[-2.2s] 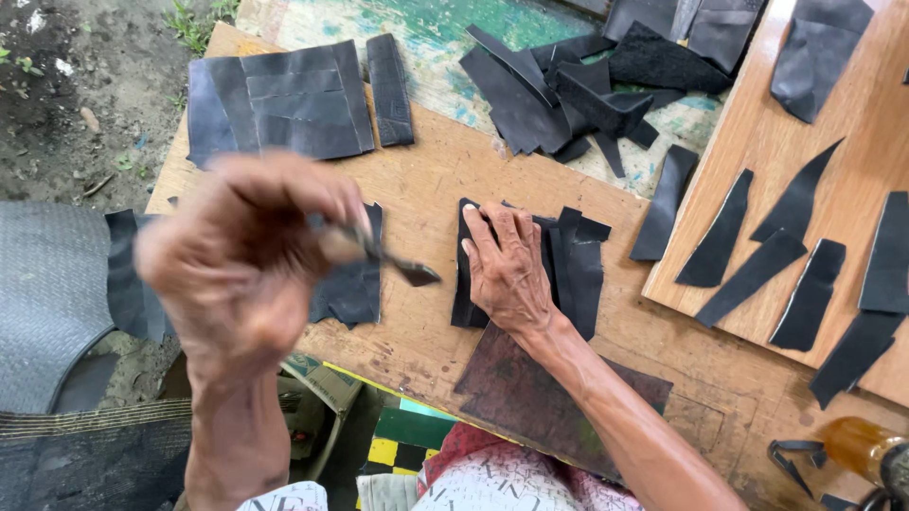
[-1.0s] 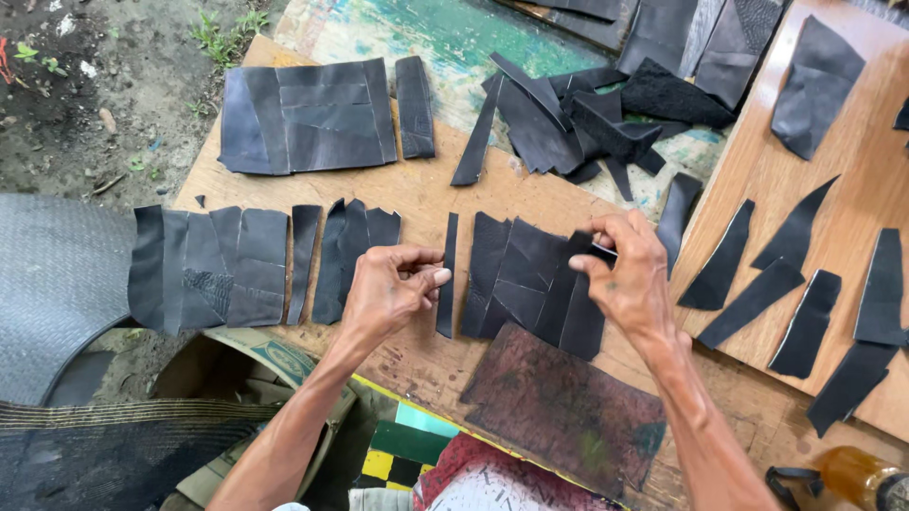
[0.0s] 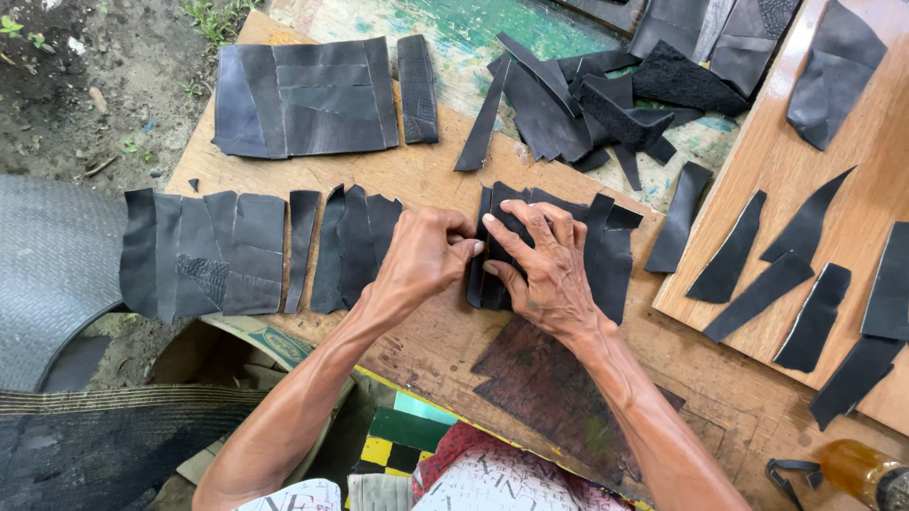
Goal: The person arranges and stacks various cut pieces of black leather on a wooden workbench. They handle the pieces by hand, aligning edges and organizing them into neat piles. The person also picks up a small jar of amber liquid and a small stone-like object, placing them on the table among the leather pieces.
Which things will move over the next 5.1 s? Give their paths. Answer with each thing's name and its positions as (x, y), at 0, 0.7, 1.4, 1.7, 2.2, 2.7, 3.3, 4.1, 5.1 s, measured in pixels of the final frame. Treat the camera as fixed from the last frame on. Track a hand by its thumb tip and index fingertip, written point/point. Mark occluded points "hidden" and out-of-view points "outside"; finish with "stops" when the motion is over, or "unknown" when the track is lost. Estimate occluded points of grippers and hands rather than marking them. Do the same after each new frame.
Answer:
jagged-edged black leather piece: (366, 241) (366, 241) (384, 255) (441, 239) (450, 237) (451, 237) (457, 260) stops
small glass jar of amber glue: (858, 470) (858, 470) (858, 470) (858, 470) (858, 470) (858, 470) (861, 494) (839, 469) (709, 429)
dark crusty stone-like jar lid: hidden hidden hidden hidden hidden hidden outside (891, 509) (825, 487)
left hand: (476, 243)/(473, 234) (458, 275)/(472, 241) (382, 275)/(346, 236) (441, 270)/(429, 224) (450, 264)/(438, 221) (451, 259)/(444, 213) (494, 408)/(470, 365) (507, 413)/(491, 365) (661, 397)/(668, 329)
right hand: (490, 270)/(487, 222) (485, 271)/(483, 225) (488, 273)/(488, 225) (489, 269)/(490, 223) (486, 268)/(487, 223) (489, 267)/(489, 217) (817, 460)/(880, 454) (826, 470)/(889, 463) (753, 443)/(814, 415)

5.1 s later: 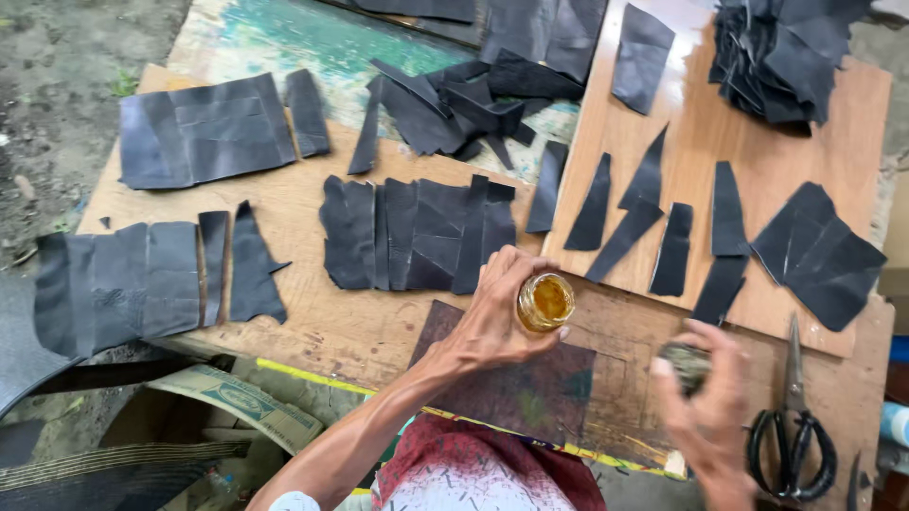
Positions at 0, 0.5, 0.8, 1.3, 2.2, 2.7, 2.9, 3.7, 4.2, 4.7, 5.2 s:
narrow straight black leather strip: (381, 237) (381, 237) (381, 237) (381, 237) (381, 237) (381, 237) (381, 237) (381, 237) (381, 237) (381, 237) (390, 221)
jagged-edged black leather piece: (348, 233) (348, 233) (348, 233) (348, 233) (336, 214) (448, 271) (460, 279) (438, 250) (422, 246) (317, 232) (320, 231)
small glass jar of amber glue: (544, 302) (572, 292) (570, 291) (556, 293) (512, 303) stops
dark crusty stone-like jar lid: (685, 365) hidden hidden hidden hidden (635, 351) stops
left hand: (559, 331)/(549, 269) (569, 321)/(569, 248) (566, 319)/(567, 248) (573, 325)/(574, 250) (355, 208)/(315, 180) (453, 300)/(457, 234) (471, 309)/(477, 241) (460, 273)/(448, 212) (445, 263)/(430, 207) (359, 228)/(332, 195) (396, 221)/(380, 220)
right hand: (652, 363)/(691, 326) (604, 337)/(572, 304) (603, 333)/(574, 308) (610, 332)/(582, 309) (594, 332)/(584, 319) (523, 301)/(537, 247) (509, 275)/(524, 218) (478, 348)/(475, 306) (486, 343)/(471, 311) (625, 336)/(590, 315) (620, 332)/(585, 316)

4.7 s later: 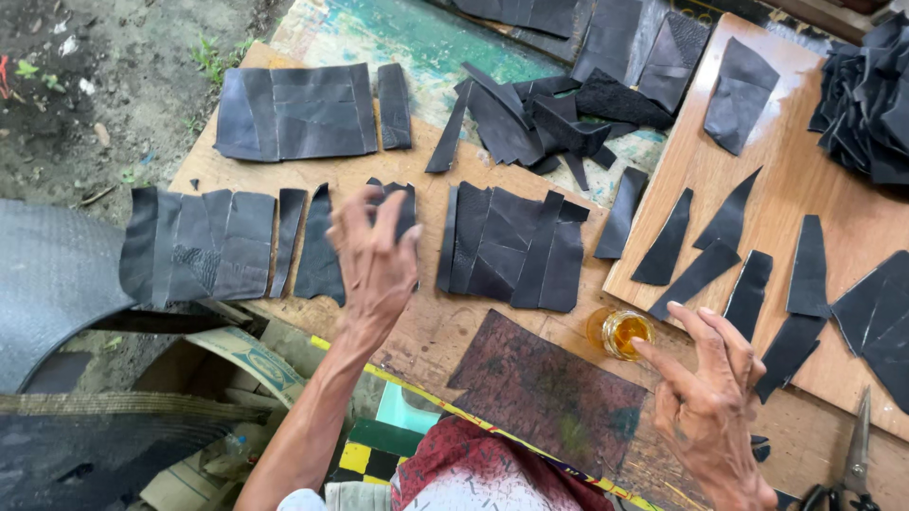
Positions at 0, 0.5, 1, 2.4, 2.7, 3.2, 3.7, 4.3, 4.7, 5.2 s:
narrow straight black leather strip: (447, 238) (452, 232) (516, 269) (575, 301) (579, 309) (572, 305) (569, 291) (564, 283) (590, 274) (581, 264)
left hand: (418, 234)/(400, 198) (451, 233)/(436, 229) (508, 288)/(510, 244) (559, 334)/(574, 274) (561, 346)/(579, 278) (555, 339)/(573, 268) (557, 326)/(568, 255) (551, 322)/(561, 246) (576, 326)/(577, 232) (572, 316)/(568, 223)
right hand: (669, 382)/(637, 355) (665, 377)/(632, 355) (629, 345)/(633, 320) (587, 317)/(600, 265) (600, 297)/(612, 243) (589, 312)/(592, 272) (601, 343)/(576, 332) (658, 373)/(632, 356) (606, 365)/(610, 311) (579, 364)/(584, 317)

